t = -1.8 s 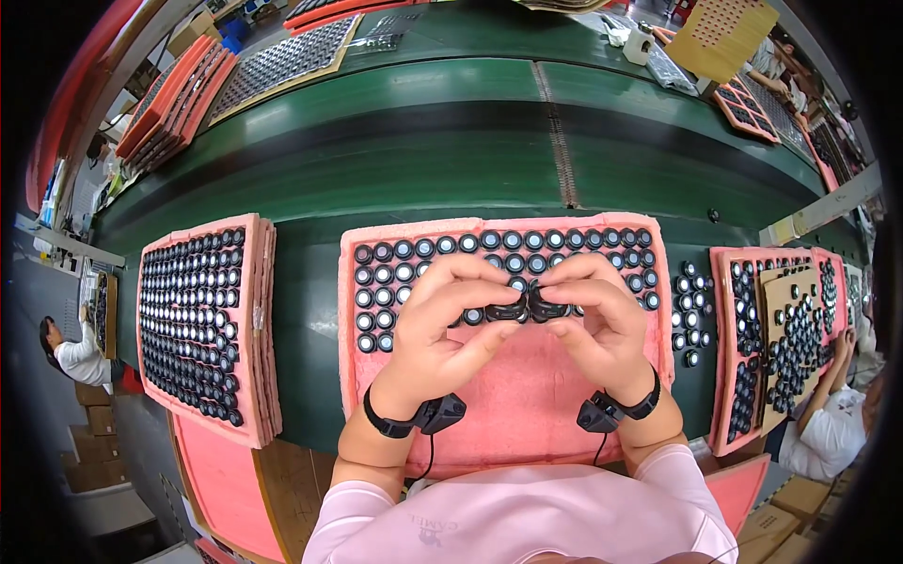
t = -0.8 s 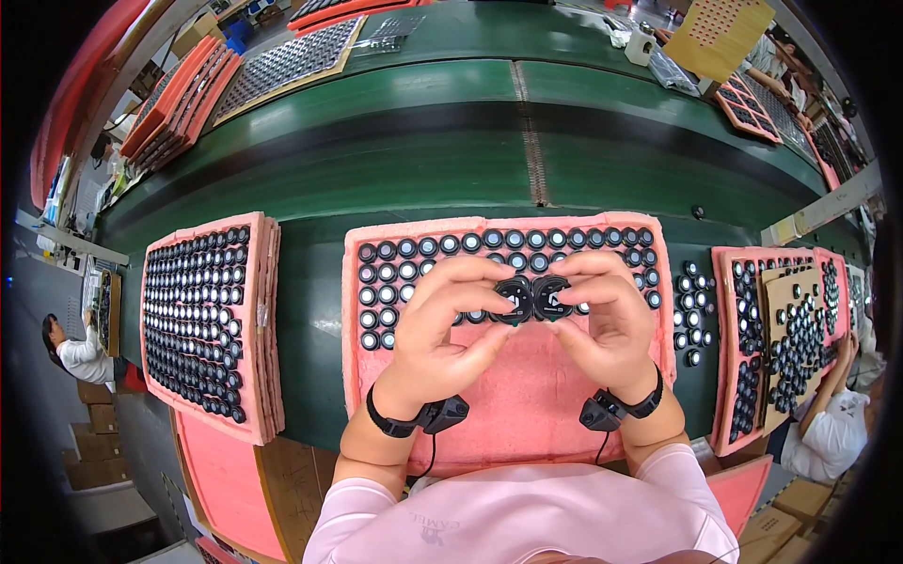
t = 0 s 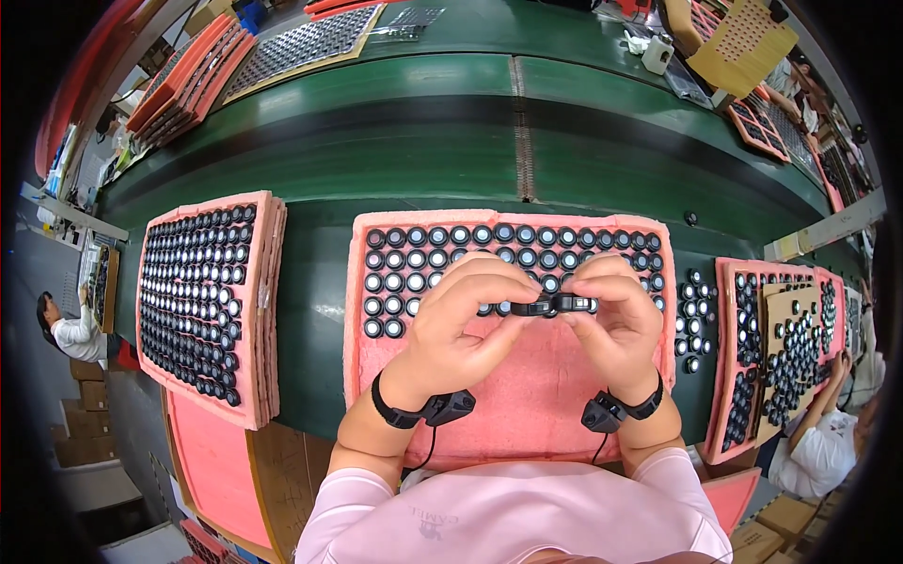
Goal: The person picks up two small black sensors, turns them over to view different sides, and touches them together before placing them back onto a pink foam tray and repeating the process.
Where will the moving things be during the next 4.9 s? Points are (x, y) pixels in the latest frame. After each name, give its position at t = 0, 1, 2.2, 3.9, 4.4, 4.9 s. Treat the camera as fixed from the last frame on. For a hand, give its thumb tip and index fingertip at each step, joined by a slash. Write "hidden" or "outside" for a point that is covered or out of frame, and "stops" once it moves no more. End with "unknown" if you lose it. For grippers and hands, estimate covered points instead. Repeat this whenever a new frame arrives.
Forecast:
small round black sensor: (532, 306) (517, 276) (520, 287) hidden (513, 290) (509, 288)
small round black sensor: (573, 303) (560, 285) (565, 292) hidden (568, 289) (566, 293)
left hand: (522, 317)/(528, 291) (518, 298)/(522, 245) (517, 295)/(523, 252) (521, 306)/(527, 274) (521, 305)/(525, 270) (514, 297)/(515, 268)
right hand: (559, 317)/(575, 289) (565, 304)/(580, 260) (552, 310)/(559, 269) (561, 303)/(566, 272) (560, 306)/(573, 272) (564, 304)/(573, 267)

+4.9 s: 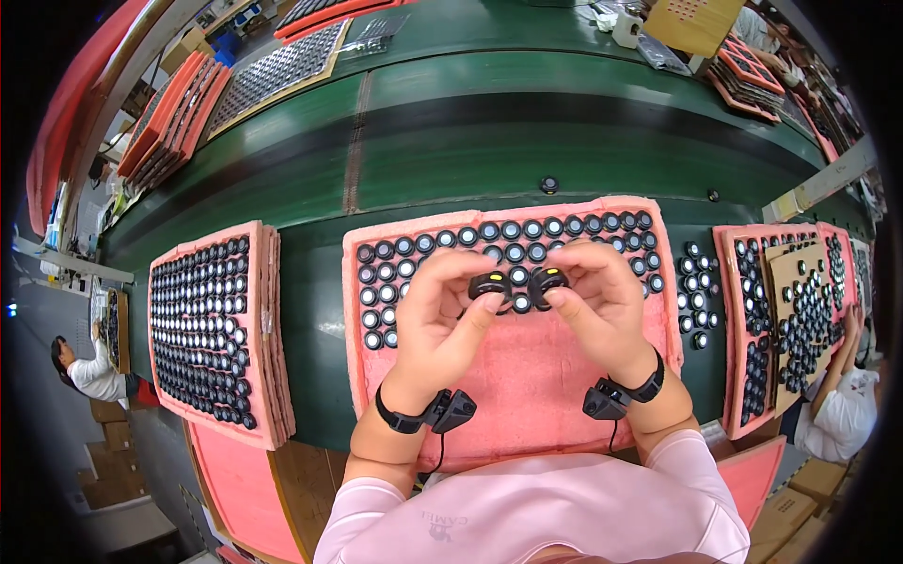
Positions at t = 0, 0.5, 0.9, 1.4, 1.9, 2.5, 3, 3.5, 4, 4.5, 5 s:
small round black sensor: (490, 289) (478, 298) (476, 291) (431, 298) (394, 351) (412, 338) stops
small round black sensor: (547, 286) (530, 292) (535, 286) (524, 291) (449, 338) (433, 337) stops
small round black sensor: (549, 185) (549, 185) (549, 185) (549, 185) (549, 185) (549, 185) (549, 185) (549, 185) (528, 282) (504, 372) (505, 358)
small round black sensor: (713, 195) (713, 195) (713, 195) (713, 195) (713, 195) (713, 195) (713, 195) (631, 167) (573, 377) (565, 384) (543, 361)
left hand: (491, 298)/(486, 269) (480, 298)/(471, 279) (476, 296)/(468, 273) (434, 301)/(430, 270) (389, 354)/(394, 342) (407, 343)/(409, 335) (391, 318)/(386, 305) (415, 198)/(406, 192) (414, 189)/(404, 172) (514, 379)/(510, 355) (511, 367)/(510, 346)
right hand: (543, 298)/(546, 261) (530, 299)/(527, 273) (529, 296)/(528, 270) (520, 308)/(511, 271) (464, 337)/(452, 329) (452, 339)/(443, 331) (550, 222)/(551, 205) (617, 173)/(620, 160) (574, 330)/(556, 320) (549, 375)/(556, 349) (539, 369)/(540, 348)

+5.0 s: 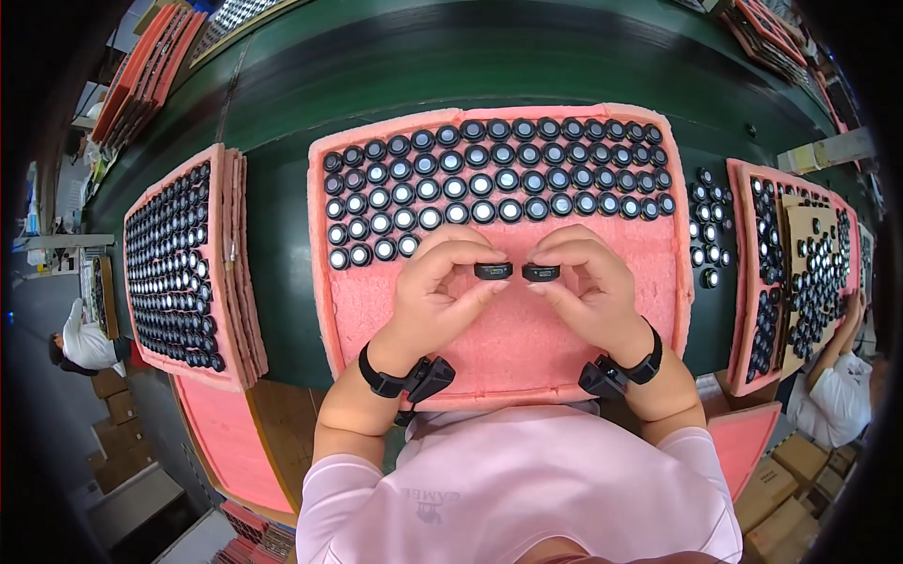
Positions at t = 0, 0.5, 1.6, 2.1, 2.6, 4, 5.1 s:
left hand: (500, 285)/(499, 258) (491, 288)/(487, 236) (499, 278)/(503, 251) (499, 280)/(500, 255) (500, 281)/(501, 256) (503, 284)/(513, 260) (490, 264)/(489, 236)
right hand: (534, 289)/(536, 261) (534, 286)/(542, 252) (532, 281)/(529, 252) (532, 277)/(528, 251) (535, 280)/(531, 257) (526, 281)/(526, 259) (532, 267)/(525, 244)

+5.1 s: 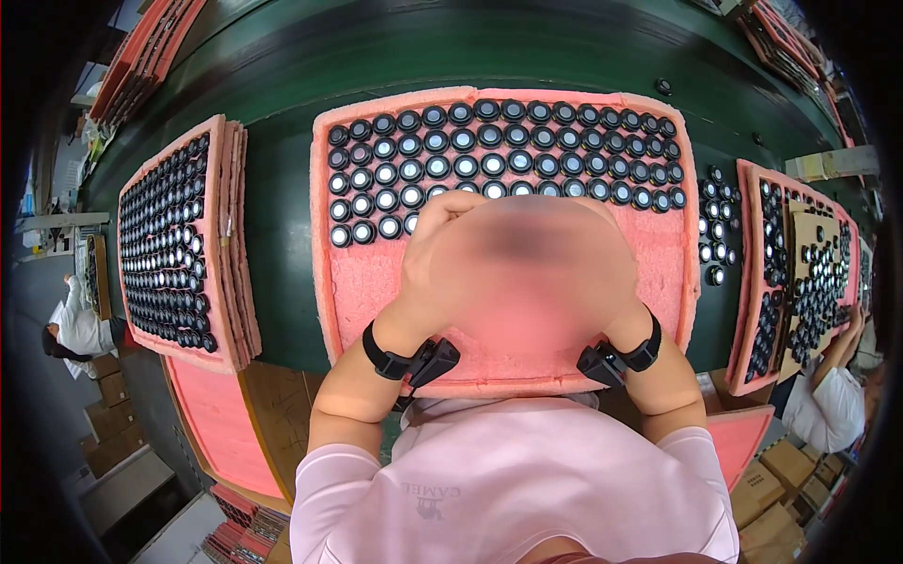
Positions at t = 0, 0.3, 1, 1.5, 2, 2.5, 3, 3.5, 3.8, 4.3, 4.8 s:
small round black sensor: hidden (541, 234) (475, 226) stops
small round black sensor: (663, 86) (663, 86) (663, 86) (663, 86) (588, 93) (511, 109) (539, 172) (540, 159) (537, 160) (556, 156) (555, 162)
left hand: (500, 245)/(502, 216) (465, 231)/(465, 207) (441, 233)/(443, 216) (438, 234)/(437, 214) (538, 167)/(537, 148) (444, 106)/(441, 99) (480, 162)/(470, 139) (527, 206)/(524, 141) (519, 201)/(523, 132) (524, 196)/(524, 143) (523, 191)/(525, 151)
right hand: (544, 251)/(539, 227) (532, 250)/(534, 226) (485, 232)/(481, 215) (487, 227)/(485, 207) (585, 63)/(598, 54) (505, 143)/(504, 91) (521, 199)/(523, 164) (553, 185)/(537, 157) (554, 171)/(560, 122) (539, 185)/(540, 142) (547, 197)/(557, 150)

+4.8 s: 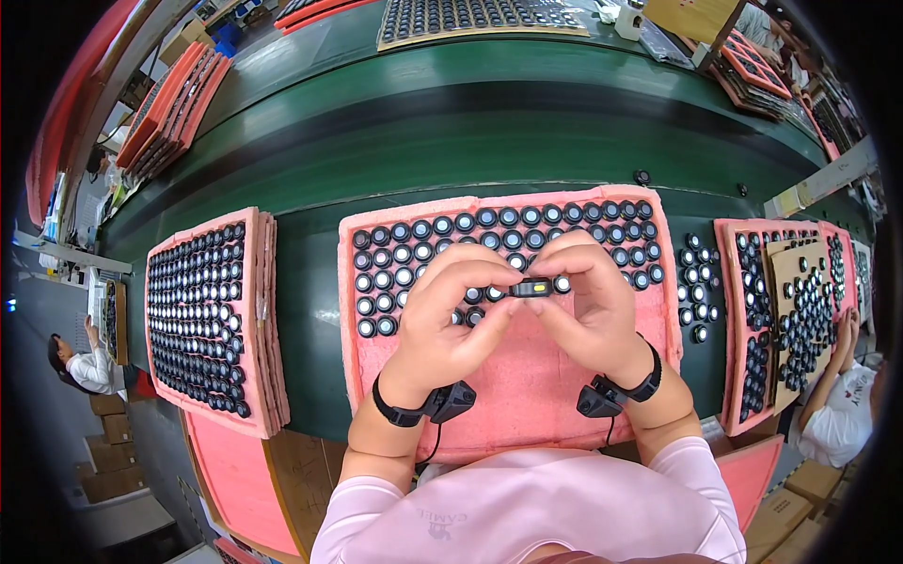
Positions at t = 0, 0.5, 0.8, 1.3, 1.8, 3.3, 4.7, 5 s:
small round black sensor: (531, 288) (530, 289) (530, 291) (517, 292) (500, 296) (499, 318) stops
small round black sensor: (641, 178) (641, 178) (641, 178) (641, 178) (641, 178) (489, 189) (465, 239) (454, 238)
small round black sensor: (742, 189) (742, 189) (742, 189) (742, 189) (742, 189) (742, 189) hidden (503, 262)
left hand: (512, 302)/(512, 275) (512, 304)/(511, 277) (515, 304)/(513, 280) (515, 296)/(511, 262) (464, 244)/(462, 218) (458, 228)/(446, 214) (473, 233)/(469, 222) (455, 229)/(453, 217)
right hand: (531, 304)/(536, 270) (541, 302)/(542, 276) (536, 303)/(540, 278) (524, 299)/(524, 278) (515, 302)/(506, 286) (501, 198)/(495, 175) (611, 160)/(619, 145) (493, 257)/(486, 220)

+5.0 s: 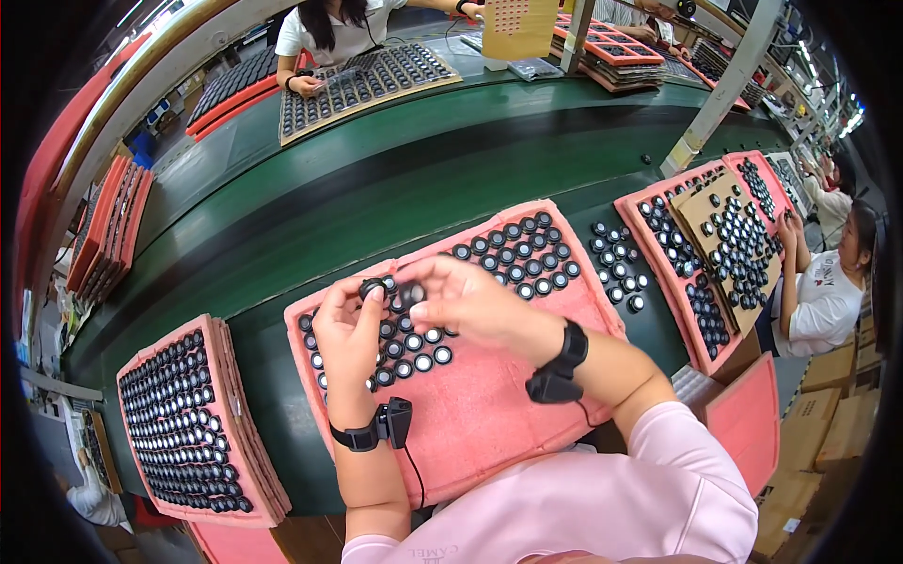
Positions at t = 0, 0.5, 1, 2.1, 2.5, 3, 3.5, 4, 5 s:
small round black sensor: (372, 290) (398, 314) (415, 320) (414, 316) (417, 319) (419, 322) (420, 323) (410, 314) (413, 319)
small round black sensor: (409, 295) (437, 300) (444, 304) stops
left hand: (380, 288)/(376, 279) (408, 320)/(396, 296) (427, 331)/(419, 305) (431, 340)/(414, 311) (428, 333)/(415, 297) (427, 338)/(423, 307) (425, 338)/(422, 305) (427, 325)/(416, 298) (420, 331)/(416, 308)
right hand: (415, 301)/(402, 273) (444, 324)/(434, 296) (457, 328)/(443, 299) (465, 331)/(457, 297) (459, 323)/(451, 293) (458, 320)/(449, 294) (462, 320)/(444, 293) (461, 319)/(444, 289) (455, 325)/(456, 301)

